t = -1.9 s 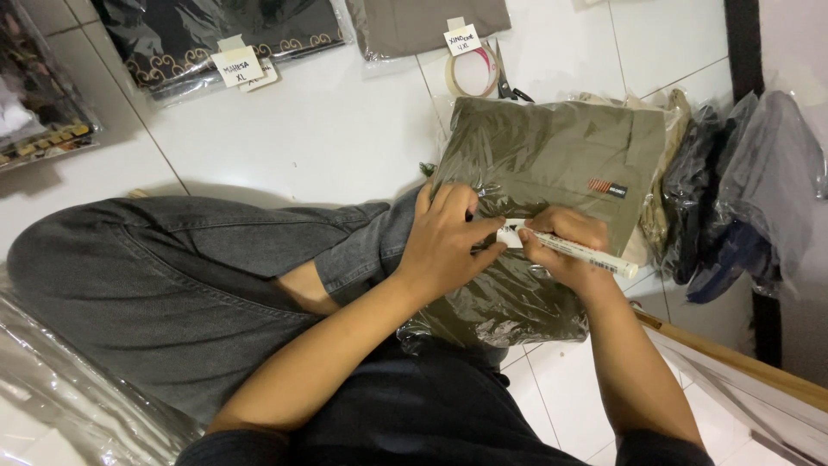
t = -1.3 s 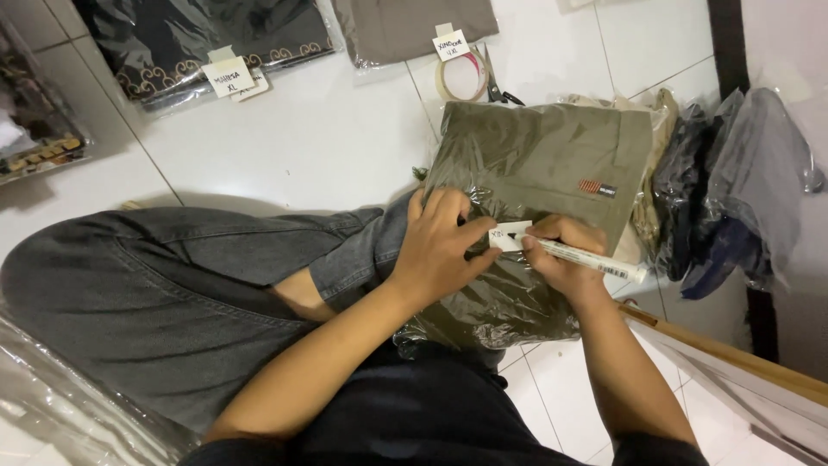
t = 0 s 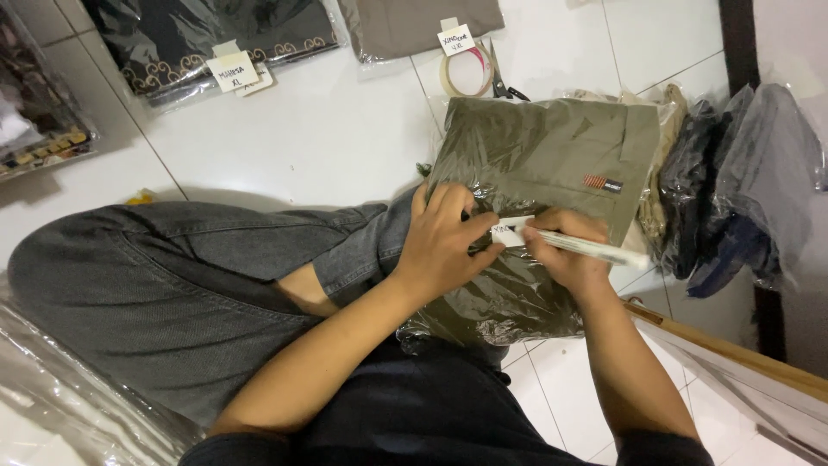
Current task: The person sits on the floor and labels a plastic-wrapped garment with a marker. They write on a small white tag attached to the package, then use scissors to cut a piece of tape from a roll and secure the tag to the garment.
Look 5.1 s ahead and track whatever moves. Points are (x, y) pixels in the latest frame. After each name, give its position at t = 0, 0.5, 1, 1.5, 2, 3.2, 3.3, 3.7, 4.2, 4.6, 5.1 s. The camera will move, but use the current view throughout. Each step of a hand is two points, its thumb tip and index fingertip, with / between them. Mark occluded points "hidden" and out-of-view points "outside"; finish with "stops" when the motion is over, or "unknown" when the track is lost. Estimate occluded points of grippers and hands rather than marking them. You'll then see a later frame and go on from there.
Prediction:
white marker: (580, 246) (584, 266) (568, 268) (558, 263) (558, 261) (563, 263) (565, 263) (574, 263) (568, 263) stops
left hand: (500, 239)/(488, 221) (501, 249)/(507, 220) stops
right hand: (525, 225)/(535, 233) (528, 239)/(541, 239) (518, 240)/(529, 245) (508, 235)/(518, 244) (509, 232)/(519, 242) (512, 233)/(524, 245) (513, 235)/(525, 245) (523, 231)/(533, 241) (517, 232)/(530, 245) stops

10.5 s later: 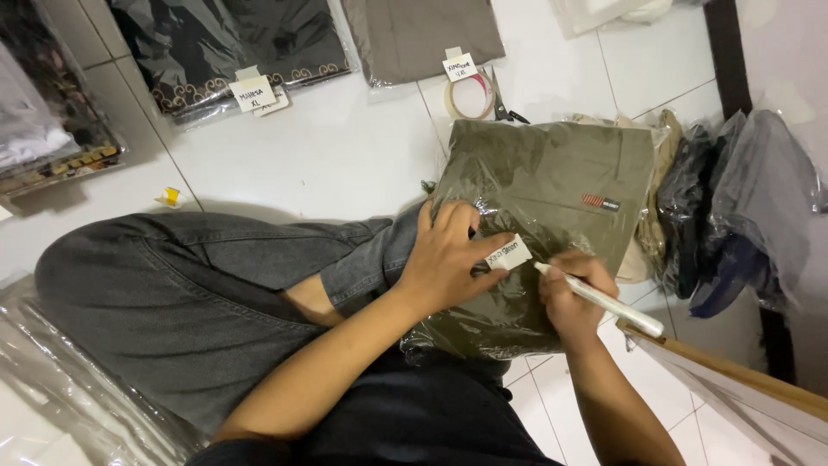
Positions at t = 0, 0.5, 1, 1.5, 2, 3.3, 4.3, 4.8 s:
small white paper tag: (508, 254) (495, 261) (494, 260) (486, 259) (483, 256) (482, 256) (481, 256) (482, 229)
white marker: (598, 298) (592, 297) (574, 310) (559, 293) (545, 282) (541, 285) (542, 284) (642, 300)
left hand: (504, 263)/(503, 239) (498, 274)/(511, 239) (496, 288)/(499, 246) (484, 279)/(491, 245) (483, 273)/(492, 241) (478, 271)/(488, 240) (478, 268)/(488, 238) (486, 293)/(499, 226)
right hand: (546, 263)/(551, 271) (545, 274)/(551, 269) (522, 287)/(532, 278) (506, 275)/(515, 275) (498, 266)/(506, 267) (493, 265)/(500, 271) (501, 259)/(504, 269) (636, 261)/(631, 253)

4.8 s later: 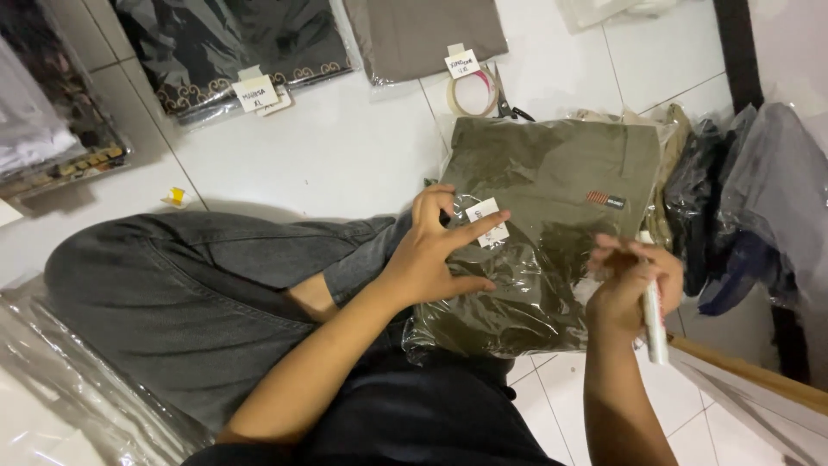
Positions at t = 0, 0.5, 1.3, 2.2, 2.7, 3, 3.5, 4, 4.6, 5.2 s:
plastic-wrapped olive green garment: (533, 234) (535, 234) (457, 190) (323, 88) (334, 93) (329, 88) stops
small white paper tag: (488, 223) (492, 221) (559, 154) (372, 125) (322, 114) stops
white marker: (652, 298) (558, 246) (801, 247) (460, 117) (461, 104) (454, 114) (452, 117) (447, 122) (439, 119) (442, 95)
black marker cap: hidden hidden hidden hidden hidden hidden (363, 130) (350, 114) (363, 126) (387, 145)
left hand: (492, 288)/(506, 221) (446, 223)/(428, 188) (371, 161)/(358, 116) (329, 125)/(337, 123) (296, 104)/(280, 84) (281, 100)/(294, 92) (365, 139)/(361, 117) (344, 119)/(347, 107) (364, 129)/(371, 118) (401, 154)/(394, 151)
right hand: (646, 258)/(641, 249) (488, 205)/(489, 204) (581, 147)/(633, 146) (385, 119)/(409, 99) (444, 72)/(429, 64) (431, 106)/(405, 109) (414, 119)/(420, 125) (408, 122)/(412, 123) (402, 122)/(408, 126) (403, 105)/(415, 130)

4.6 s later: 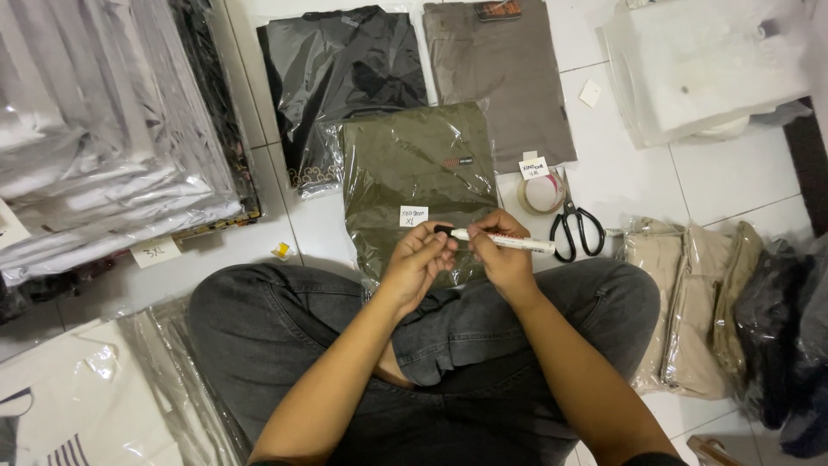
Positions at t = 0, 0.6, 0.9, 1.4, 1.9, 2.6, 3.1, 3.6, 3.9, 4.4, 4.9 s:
white marker: (503, 241) (499, 226) (545, 221) (515, 217) stops
black marker cap: (442, 230) (460, 246) hidden hidden hidden hidden hidden hidden hidden hidden hidden
roll of masking tape: (541, 192) (541, 192) (541, 192) (542, 199) (464, 242) (421, 287) (424, 288) (428, 311) (434, 340) (439, 361) (434, 349)
left hand: (443, 233)/(449, 225) (470, 254)/(464, 251) (466, 259)/(455, 248) (438, 243)/(433, 251) (421, 233)/(422, 208) (421, 249)/(437, 240) (422, 255)/(440, 249) (425, 273)/(430, 273) (430, 304)/(423, 299) (424, 347)/(437, 331) (424, 322)/(422, 322)
right hand: (473, 230)/(477, 233) (475, 218)/(483, 236) (530, 219)/(543, 242) (523, 223)/(541, 205) (501, 242)/(488, 237) (450, 270)/(444, 246) (444, 259)/(443, 263) (448, 253)/(448, 277) (424, 272)/(431, 291) (447, 318)/(431, 329) (576, 223)/(580, 205)

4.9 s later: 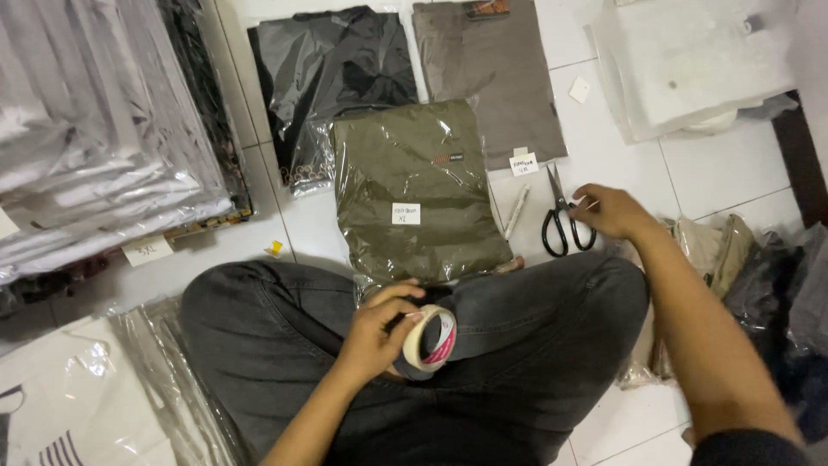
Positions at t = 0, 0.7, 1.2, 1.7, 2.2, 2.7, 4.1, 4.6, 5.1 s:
roll of masking tape: (430, 338) (463, 343) (438, 335) (437, 341) (439, 355) (439, 353) (437, 364) (423, 363) (423, 363)
black-handled scissors: (563, 211) (572, 200) (541, 275) (497, 302) (493, 309) (491, 308) (494, 315) (546, 213) (543, 228)
small piece of masking tape: hidden hidden hidden hidden hidden hidden (434, 314) (414, 291) (421, 212)
left hand: (422, 316)/(420, 317) (445, 322)/(441, 321) (428, 311)/(432, 306) (432, 309)/(439, 312) (432, 309)/(440, 318) (429, 306)/(435, 316) (434, 316)/(438, 315) (407, 295)/(414, 294) (413, 216)/(417, 211)
right hand: (575, 217)/(578, 200) (591, 229)/(593, 188) (587, 332)/(531, 256) (537, 330)/(503, 291) (526, 327)/(495, 301) (520, 318)/(492, 296) (517, 326)/(490, 303) (553, 223)/(549, 199) (438, 213)/(442, 193)

